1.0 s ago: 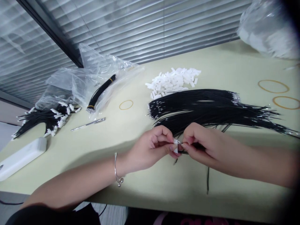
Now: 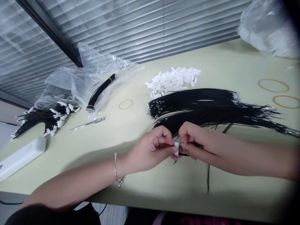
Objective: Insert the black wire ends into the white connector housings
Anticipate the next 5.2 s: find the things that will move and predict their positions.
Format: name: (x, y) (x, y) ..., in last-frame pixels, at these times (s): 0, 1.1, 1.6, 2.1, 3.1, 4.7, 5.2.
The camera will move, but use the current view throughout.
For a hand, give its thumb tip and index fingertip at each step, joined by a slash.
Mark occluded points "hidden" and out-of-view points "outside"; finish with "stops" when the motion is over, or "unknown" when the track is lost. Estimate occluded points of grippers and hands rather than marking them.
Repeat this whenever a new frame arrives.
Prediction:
white connector housing: (176, 149) (177, 148) (175, 146) (176, 148) (175, 149) (292, 86) hidden
small bunch of black wires: (195, 151) (193, 152) (191, 150) (191, 150) (192, 148) outside hidden
single black wire: hidden hidden hidden hidden hidden (257, 189) (223, 157)
left hand: (182, 150)/(169, 144) (182, 150)/(171, 145) (183, 147)/(170, 142) (182, 150)/(170, 144) (178, 145)/(168, 141) outside/(210, 170) (215, 212)/(226, 198)
right hand: (180, 145)/(189, 147) (175, 140)/(179, 138) (181, 143)/(186, 149) (179, 143)/(193, 153) (177, 143)/(181, 151) outside unknown

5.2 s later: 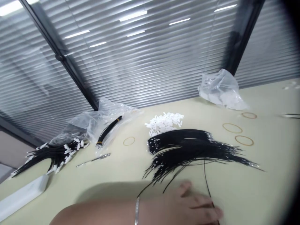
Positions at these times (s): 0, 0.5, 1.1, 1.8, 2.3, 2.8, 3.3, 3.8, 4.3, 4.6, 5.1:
white connector housing: hidden hidden (182, 122) (172, 176) (194, 213) (192, 213) (192, 211) (191, 211) (191, 210) (188, 202) (182, 191)
left hand: outside (187, 190)/(182, 169) (182, 182)/(182, 172) (180, 186)/(178, 175) outside outside outside/(201, 224) (197, 223)/(201, 224) (196, 224)/outside (194, 215)/(197, 214) (188, 195)/(188, 193)

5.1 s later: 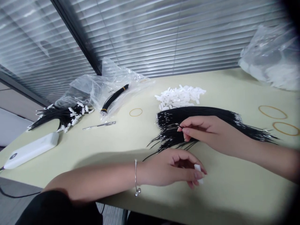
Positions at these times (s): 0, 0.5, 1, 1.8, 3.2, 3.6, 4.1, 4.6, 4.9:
white connector housing: (199, 173) (199, 173) (187, 151) (175, 138) (176, 134) (189, 159) (191, 162) stops
small bunch of black wires: (192, 131) (195, 124) (199, 121) (199, 126) (201, 131) (211, 158) (210, 160) (211, 161) (211, 162)
left hand: (209, 179)/(204, 176) (209, 177)/(204, 175) (192, 157)/(195, 154) (173, 139)/(179, 135) (181, 137)/(180, 133) (198, 161)/(195, 157) (198, 163)/(193, 160) (199, 164)/(193, 161) (199, 165)/(192, 162)
right hand: (180, 130)/(182, 135) (182, 123)/(180, 128) (183, 122)/(182, 126) (184, 124)/(188, 131) (188, 129)/(193, 139) (198, 159)/(208, 172) (199, 164)/(211, 172) (201, 166)/(211, 174) (202, 168)/(212, 177)

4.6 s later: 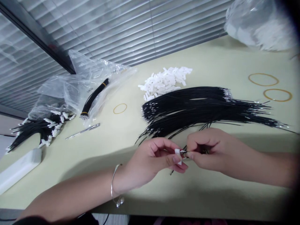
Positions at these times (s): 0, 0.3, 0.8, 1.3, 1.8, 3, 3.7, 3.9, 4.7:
small bunch of black wires: (199, 150) (199, 151) (199, 151) (199, 152) (196, 150) (197, 152) (199, 151) (199, 152) (209, 152)
left hand: (185, 158)/(180, 153) (186, 159)/(179, 155) (186, 158)/(179, 155) (186, 161)/(179, 157) (187, 158)/(177, 154) (184, 158)/(177, 155) (184, 157)/(176, 155) (183, 158)/(173, 157) (179, 148)/(179, 145)
right hand: (189, 157)/(200, 164) (191, 159)/(201, 167) (188, 155)/(198, 165) (188, 158)/(199, 167) (182, 156)/(193, 164) (183, 149)/(188, 157) (179, 148)/(188, 159) (180, 152)/(189, 164) unknown

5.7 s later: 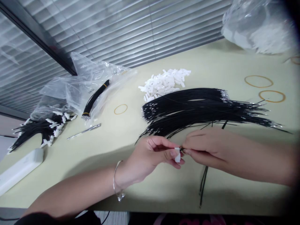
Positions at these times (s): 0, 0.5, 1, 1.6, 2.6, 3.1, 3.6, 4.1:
white connector housing: (177, 155) (172, 144) (171, 144) (175, 149) (173, 143) (173, 145) (174, 146) (175, 147)
small bunch of black wires: (202, 156) (201, 150) (192, 147) (193, 144) (198, 140) (192, 140) (193, 144) (194, 144)
left hand: (183, 152)/(180, 151) (175, 140)/(174, 134) (178, 146)/(176, 139) (182, 151)/(178, 145) (178, 143)/(172, 141) (176, 143)/(174, 139) (179, 146)/(175, 142) (179, 146)/(174, 142)

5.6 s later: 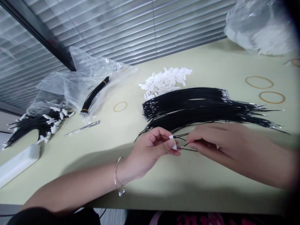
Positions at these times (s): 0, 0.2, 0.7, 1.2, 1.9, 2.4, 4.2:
white connector housing: (173, 142) (174, 143) (174, 144) (174, 144) (173, 143) (174, 144) (169, 173)
small bunch of black wires: (192, 142) (192, 143) (193, 143) (193, 143) (193, 143) (193, 143) (207, 157)
left hand: (179, 141)/(173, 140) (180, 142)/(174, 141) (179, 142)/(173, 141) (180, 143)/(173, 142) (183, 143)/(173, 143) (184, 144)/(174, 143) (180, 173)/(167, 162)
right hand: (190, 143)/(191, 151) (188, 145)/(189, 153) (193, 145)/(190, 153) (188, 147)/(192, 156) (184, 147)/(189, 157) (185, 146)/(191, 158) unknown

